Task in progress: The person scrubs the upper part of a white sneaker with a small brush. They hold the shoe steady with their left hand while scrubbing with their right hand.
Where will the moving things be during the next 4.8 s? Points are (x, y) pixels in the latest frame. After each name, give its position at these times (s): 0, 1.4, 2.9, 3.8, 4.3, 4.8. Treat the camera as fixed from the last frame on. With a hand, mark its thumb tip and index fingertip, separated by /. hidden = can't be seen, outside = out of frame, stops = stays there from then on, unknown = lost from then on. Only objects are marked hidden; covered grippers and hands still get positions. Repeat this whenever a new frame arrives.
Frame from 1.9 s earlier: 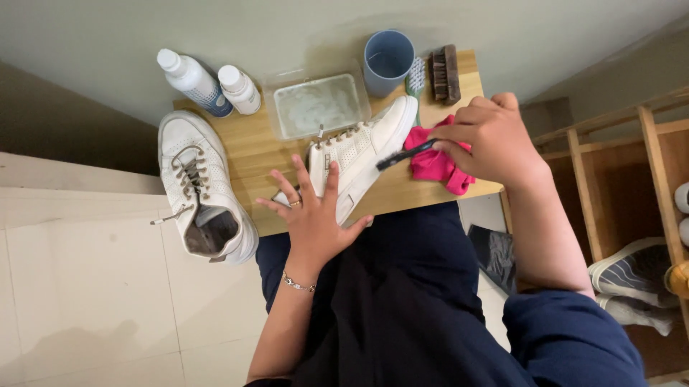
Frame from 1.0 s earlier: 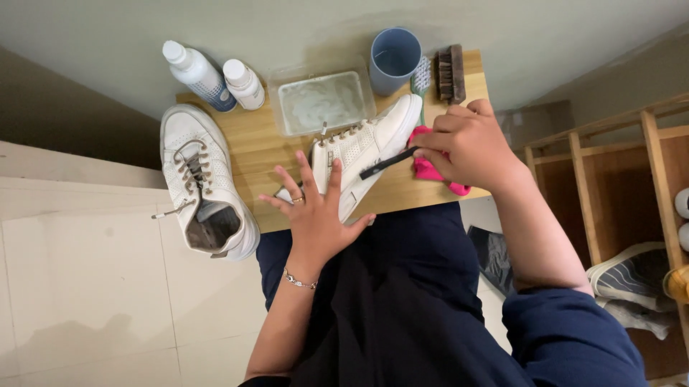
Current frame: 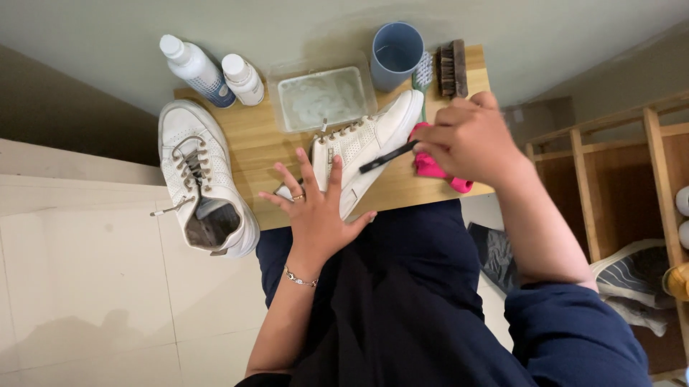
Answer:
right hand: (420, 148)/(422, 138) (417, 142)/(417, 133) (433, 142)/(430, 131) (433, 147)/(431, 135) (430, 139)/(429, 128) (412, 157)/(411, 147)

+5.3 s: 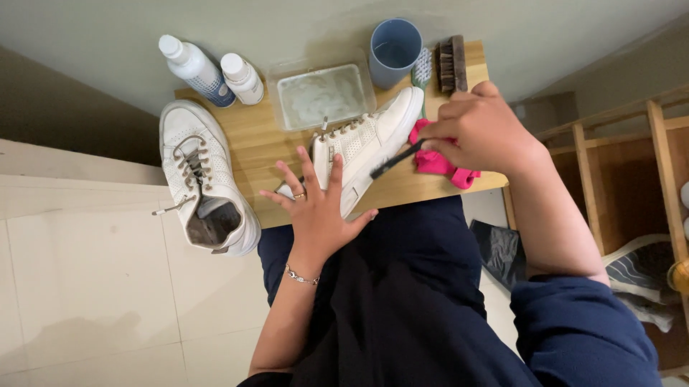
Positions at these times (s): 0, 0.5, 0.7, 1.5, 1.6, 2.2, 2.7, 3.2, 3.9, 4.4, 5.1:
black toothbrush: (406, 154) (397, 155) (408, 155) (412, 147) (405, 144) (406, 156) (399, 150) (398, 163) (394, 166) (410, 150) (424, 137)
right hand: (428, 148)/(425, 135) (420, 148)/(415, 136) (434, 150)/(429, 138) (437, 138)/(437, 127) (433, 137)/(431, 126) (430, 148)/(427, 137) (422, 145)/(420, 132) (418, 154)/(415, 145) (413, 160)/(411, 148) (436, 141)/(434, 131) (451, 131)/(448, 122)

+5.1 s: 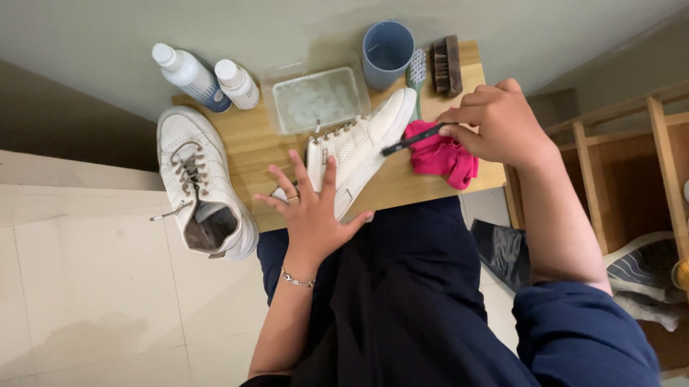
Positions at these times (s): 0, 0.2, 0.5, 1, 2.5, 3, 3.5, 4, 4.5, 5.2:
black toothbrush: (419, 138) (408, 134) (414, 124) (417, 134) (411, 132) (397, 160) (397, 161) (388, 155) (389, 164) (395, 163)
right hand: (445, 132)/(442, 122) (433, 133)/(430, 123) (438, 124)/(437, 113) (441, 134)/(438, 124) (436, 137)/(437, 127) (419, 164)/(417, 153) (426, 162)/(422, 149) (411, 154)/(410, 143) (411, 165)/(411, 154) (420, 160)/(416, 147)

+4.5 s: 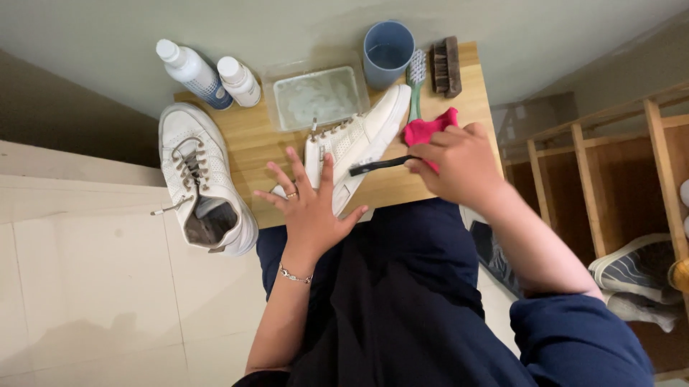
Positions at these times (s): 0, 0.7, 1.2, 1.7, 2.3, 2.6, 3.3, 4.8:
black toothbrush: (390, 162) (396, 161) (400, 157) (387, 155) (396, 159) (392, 158) (404, 147) (428, 134)
right hand: (411, 164)/(412, 152) (420, 158)/(417, 146) (426, 149)/(424, 137) (410, 150)/(409, 137) (420, 151)/(420, 138) (419, 152)/(415, 138) (435, 142)/(433, 130) (454, 134)/(454, 124)

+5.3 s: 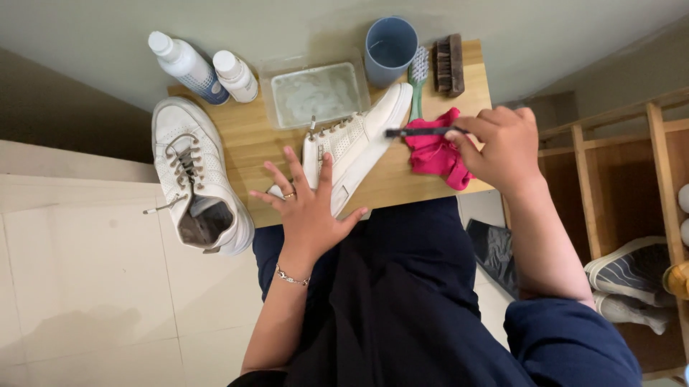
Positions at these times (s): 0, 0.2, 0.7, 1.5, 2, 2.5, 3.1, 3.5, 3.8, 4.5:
black toothbrush: (426, 131) (415, 141) (415, 151) (406, 163) (408, 153) (388, 171) (406, 150) (413, 151) (412, 138) (418, 136)
left hand: (367, 212)/(326, 151) (368, 211)/(327, 151) (367, 213)/(327, 152) (370, 213)/(328, 153) (369, 214)/(330, 154) (370, 213)/(329, 154) (366, 211)/(330, 154) (355, 206)/(330, 154) (354, 206)/(327, 155) (352, 197)/(328, 156)
right hand: (453, 138)/(455, 125) (441, 145)/(443, 136) (442, 155)/(443, 144) (432, 167)/(432, 156) (434, 155)/(435, 145) (412, 174)/(411, 161) (434, 155)/(433, 143) (442, 157)/(440, 150) (437, 146)/(440, 139) (444, 146)/(448, 141)

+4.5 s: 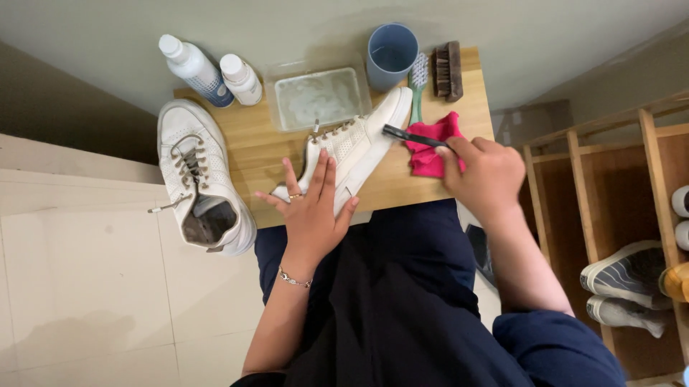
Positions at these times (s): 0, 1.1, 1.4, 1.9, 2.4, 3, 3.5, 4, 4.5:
black toothbrush: (420, 140) (426, 150) (415, 157) (416, 168) (417, 155) (407, 178) (416, 166) (399, 179) (413, 176)
right hand: (446, 149)/(449, 145) (452, 162)/(457, 156) (438, 167)/(443, 163) (438, 178)/(443, 172) (440, 166)/(446, 159) (431, 188)/(434, 181) (438, 176)/(443, 169) (423, 191)/(426, 183) (437, 185)/(441, 176)

